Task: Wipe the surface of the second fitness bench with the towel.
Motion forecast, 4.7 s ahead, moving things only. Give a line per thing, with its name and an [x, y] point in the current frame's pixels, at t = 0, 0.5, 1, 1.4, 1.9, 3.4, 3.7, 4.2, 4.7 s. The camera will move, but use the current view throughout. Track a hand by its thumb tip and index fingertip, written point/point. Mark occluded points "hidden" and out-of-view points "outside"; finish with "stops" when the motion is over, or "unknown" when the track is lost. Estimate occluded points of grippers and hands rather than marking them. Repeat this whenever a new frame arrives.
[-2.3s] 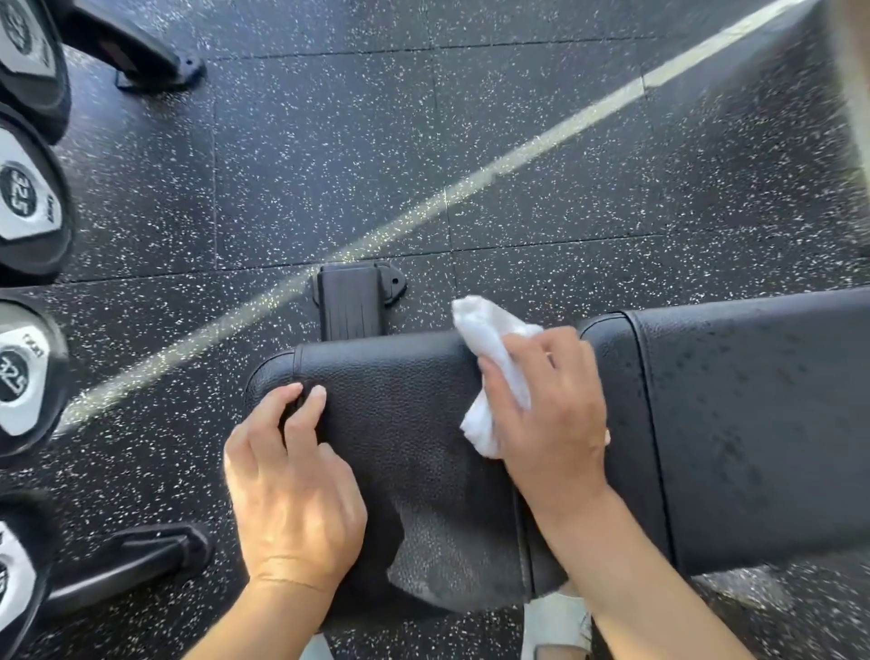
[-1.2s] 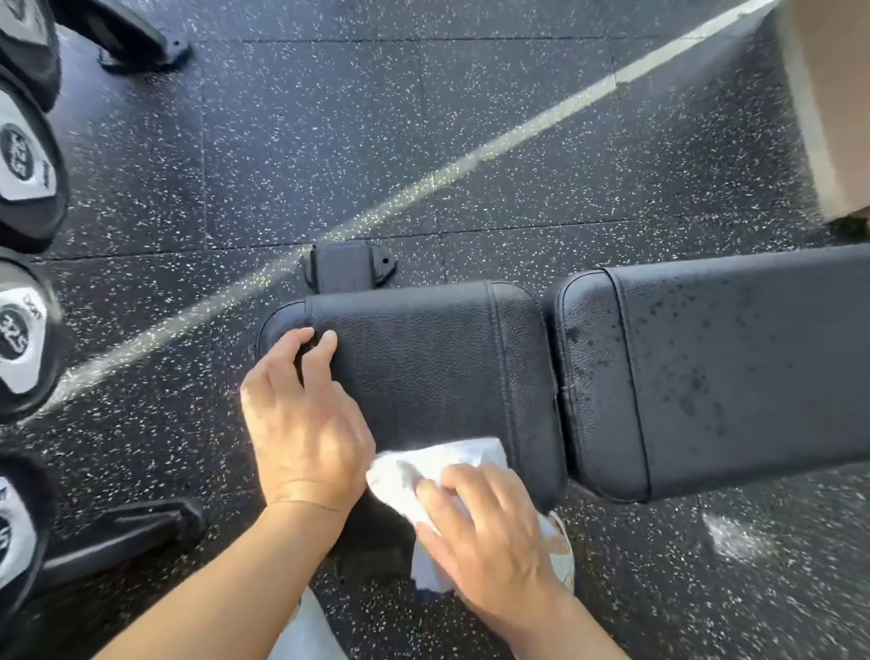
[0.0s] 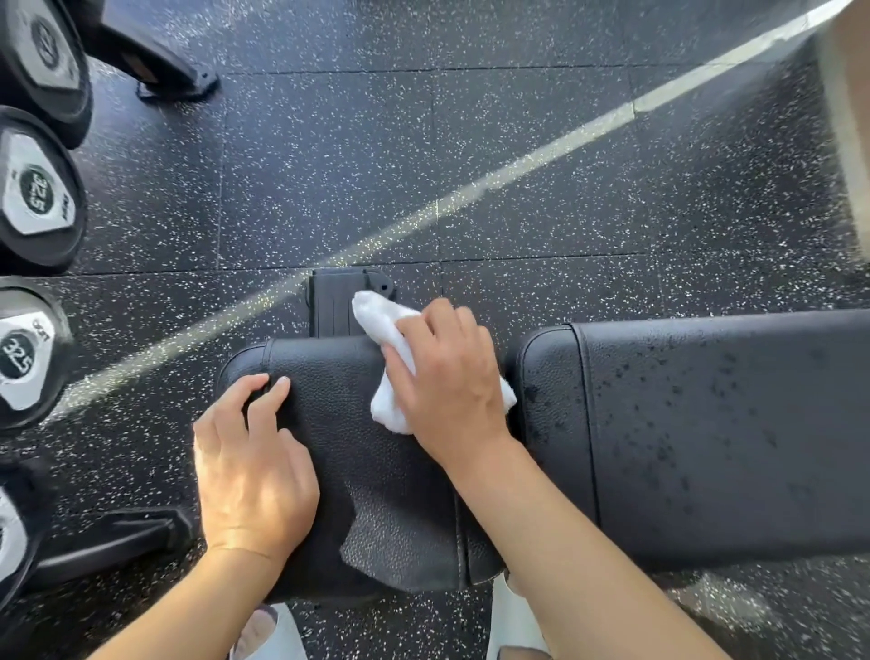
white towel: [402, 357] [430, 355] [267, 348] [421, 337] [233, 346] [201, 421] [198, 525] [264, 456] [352, 376]
left hand: [279, 431]/[270, 386] [281, 432]/[274, 388] [280, 437]/[276, 405] [284, 435]/[282, 383] [283, 441]/[286, 391] [223, 630]/[225, 584] [216, 617]/[225, 608] [211, 516]/[215, 486] [261, 384]/[288, 344]
right hand: [396, 341]/[413, 340] [424, 339]/[432, 339] [251, 314]/[276, 325] [413, 318]/[429, 336] [213, 330]/[241, 345] [164, 397]/[211, 394] [167, 532]/[210, 507] [267, 478]/[262, 451] [347, 372]/[361, 352]

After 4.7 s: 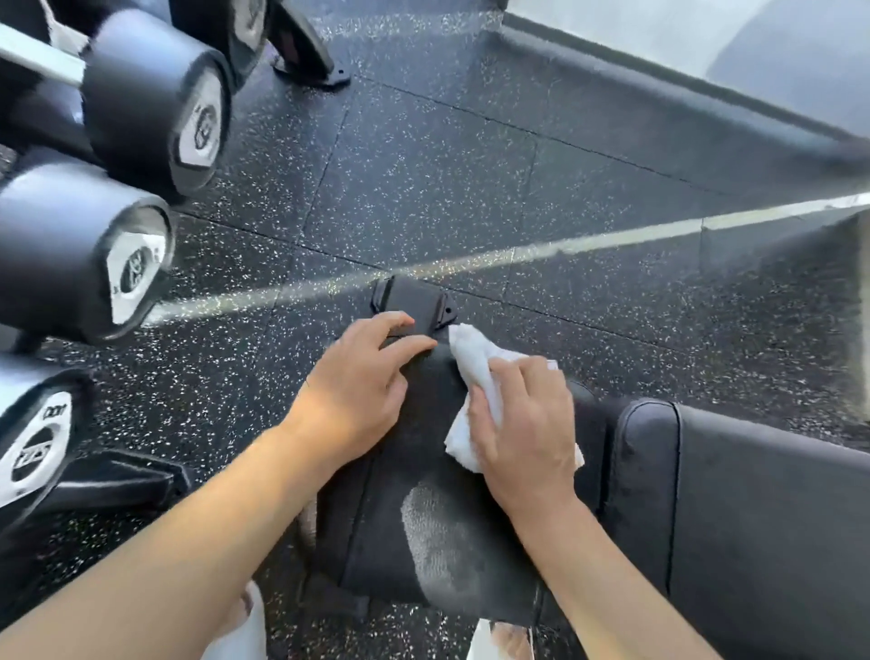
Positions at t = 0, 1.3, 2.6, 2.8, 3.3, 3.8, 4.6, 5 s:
white towel: [483, 392] [449, 347] [452, 521] [528, 451] [531, 538] [520, 602] [397, 594] [560, 609]
left hand: [390, 373]/[422, 343] [428, 330]/[431, 344] [436, 346]/[457, 349] [436, 345]/[454, 346] [459, 422]/[499, 380] [524, 484]/[563, 453] [530, 490]/[567, 465] [528, 487]/[564, 467]
right hand: [483, 387]/[494, 372] [459, 314]/[461, 331] [453, 529]/[448, 534] [535, 445]/[543, 452] [531, 536]/[538, 529] [501, 599]/[526, 601] [391, 585]/[421, 602] [568, 628]/[569, 631]

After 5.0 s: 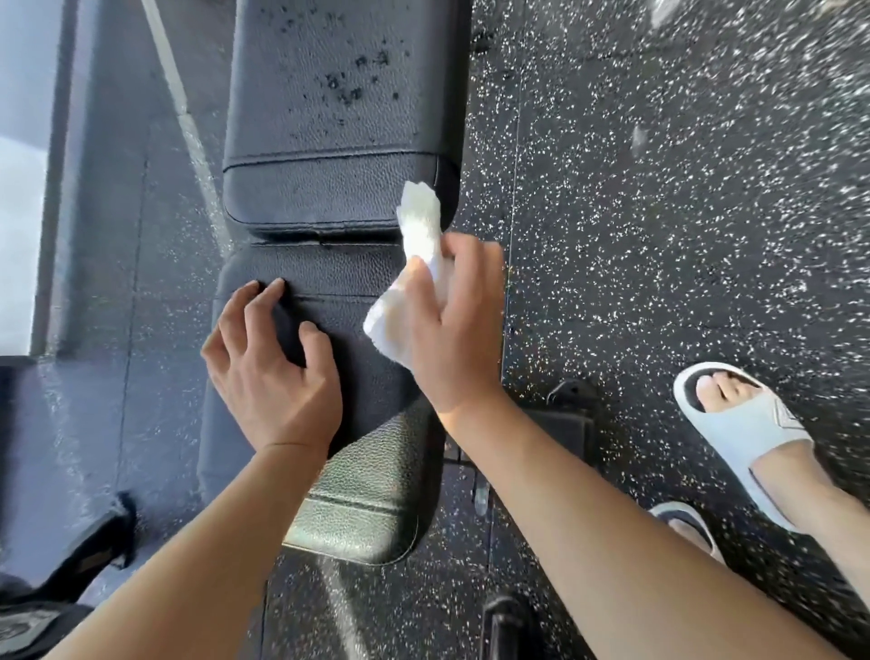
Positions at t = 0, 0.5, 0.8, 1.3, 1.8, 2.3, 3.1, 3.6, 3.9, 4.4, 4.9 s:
white towel: [412, 272] [404, 513] [408, 464] [304, 263] [250, 259] [271, 287] [239, 355] [261, 367] [244, 369] [214, 362] [221, 472]
left hand: [303, 328]/[283, 289] [302, 325]/[281, 288] [303, 325]/[279, 287] [307, 333]/[277, 293] [308, 328]/[265, 297] [315, 328]/[272, 314] [360, 506]/[334, 491] [318, 473]/[289, 467] [330, 467]/[291, 465] [327, 465]/[290, 469] [323, 463]/[286, 467]
right hand: [425, 263]/[438, 255] [399, 515]/[404, 468] [411, 456]/[418, 425] [295, 258]/[297, 235] [247, 261]/[253, 246] [262, 288]/[276, 270] [219, 364]/[214, 337] [257, 374]/[248, 372] [230, 379]/[239, 370] [203, 373]/[206, 360] [206, 483]/[211, 463]

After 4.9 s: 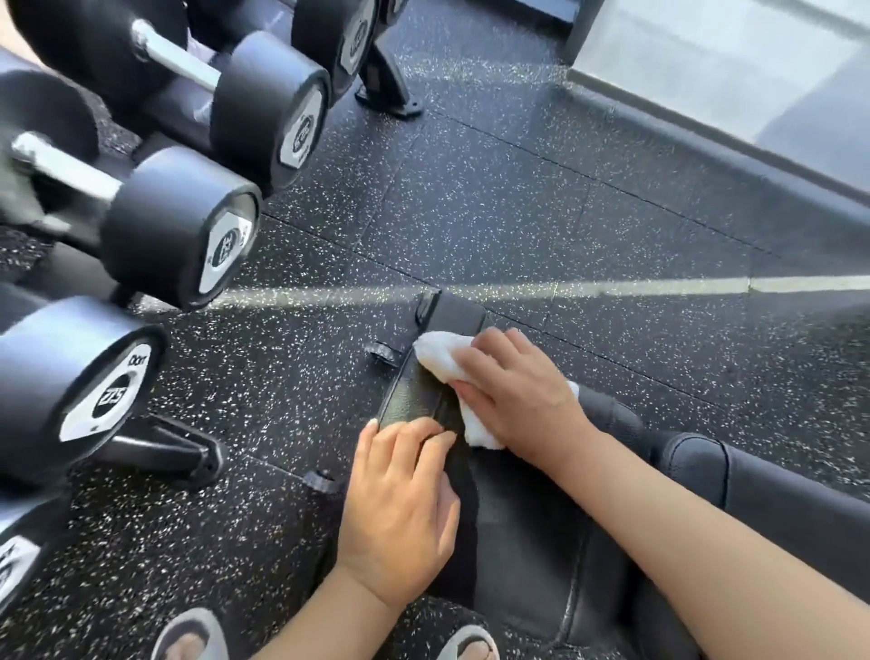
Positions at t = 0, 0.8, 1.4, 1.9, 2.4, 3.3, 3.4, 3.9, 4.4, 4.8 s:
white towel: [462, 378] [391, 383] [378, 386] [377, 408] [507, 390] [576, 373] [575, 384] [573, 380] [555, 439] [575, 522]
left hand: [444, 484]/[449, 440] [487, 540]/[492, 476] [480, 567]/[494, 498] [545, 651]/[572, 580] [466, 556]/[493, 502] [511, 397]/[516, 360] [510, 400]/[516, 363] [514, 396]/[518, 363] [508, 397]/[512, 369] [454, 486]/[479, 432]
right hand: [460, 370]/[471, 364] [355, 369]/[385, 369] [355, 357]/[386, 369] [345, 387]/[380, 389] [509, 387]/[520, 375] [583, 357]/[592, 369] [584, 369]/[592, 381] [582, 364]/[592, 376] [563, 431]/[575, 426] [574, 527]/[585, 516]

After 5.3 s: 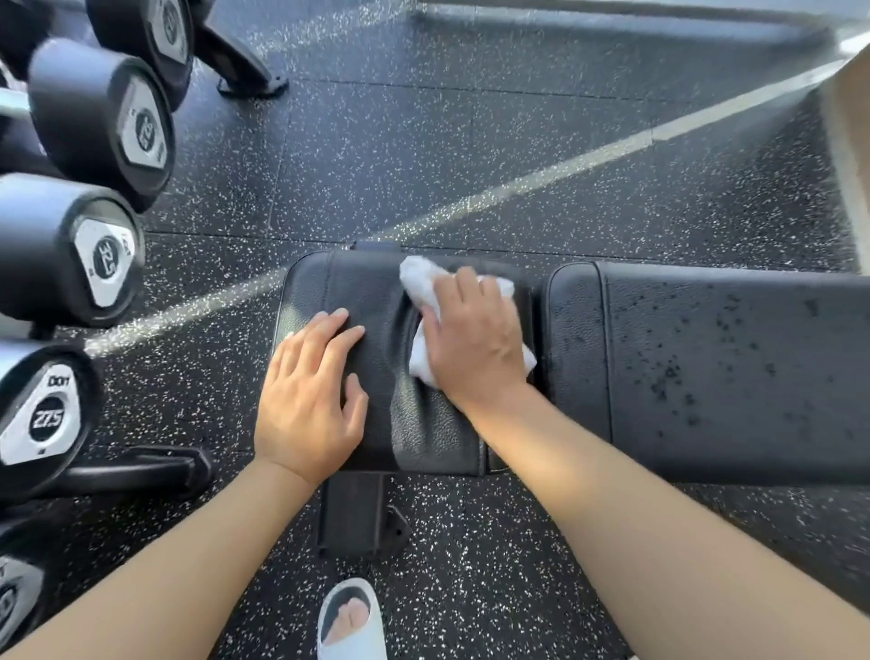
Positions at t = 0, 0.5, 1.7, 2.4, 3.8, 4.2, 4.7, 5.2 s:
white towel: [435, 313] [493, 344] [376, 334] [566, 405] [570, 409] [559, 263] [616, 400] [555, 270]
left hand: [350, 377]/[351, 330] [355, 377]/[353, 334] [351, 387]/[348, 365] [494, 317]/[498, 283] [496, 311]/[495, 280] stops
right hand: [433, 306]/[447, 294] [490, 329]/[505, 325] [377, 329]/[386, 327] [565, 401]/[577, 407] [569, 401]/[575, 405] [560, 240]/[571, 237] [617, 396]/[621, 397] [558, 261]/[568, 258]

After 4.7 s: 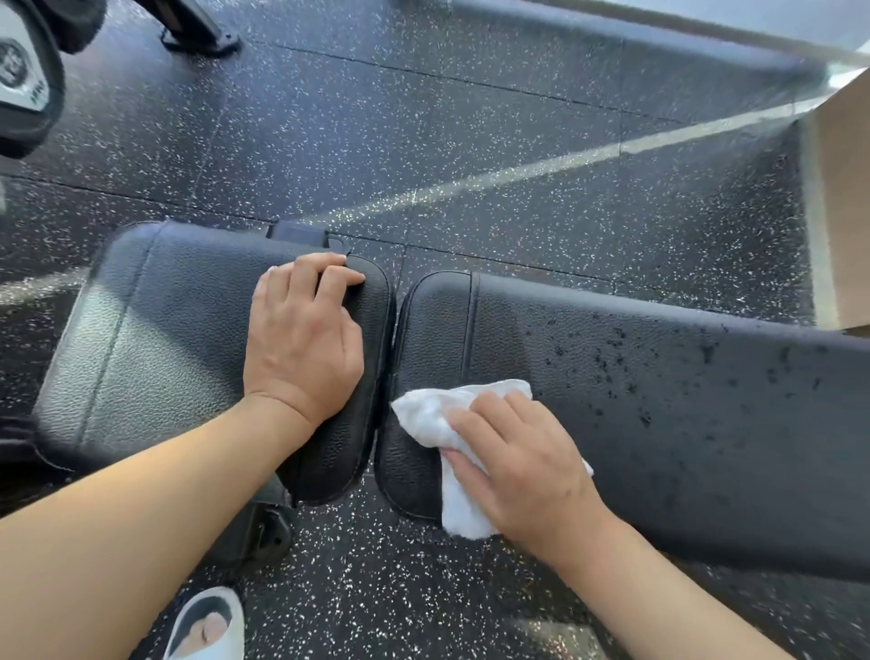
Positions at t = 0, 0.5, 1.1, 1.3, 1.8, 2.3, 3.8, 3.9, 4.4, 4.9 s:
white towel: [459, 435] [421, 276] [510, 305] [604, 301] [530, 473] [493, 328] [478, 294] [453, 282] [648, 325] [611, 470]
left hand: [338, 314]/[348, 283] [340, 311]/[348, 282] [396, 368]/[416, 323] [453, 378]/[439, 330] [448, 375]/[436, 328] [441, 373]/[431, 328] [439, 375]/[425, 334] [439, 375]/[420, 336] [440, 375]/[426, 327] [447, 374]/[435, 325]
right hand: [457, 432]/[468, 432] [422, 266]/[440, 263] [517, 295]/[531, 296] [612, 284]/[623, 283] [534, 482]/[540, 486] [491, 327]/[503, 322] [479, 289]/[490, 288] [450, 276]/[462, 277] [652, 314]/[662, 318] [614, 466]/[613, 456]

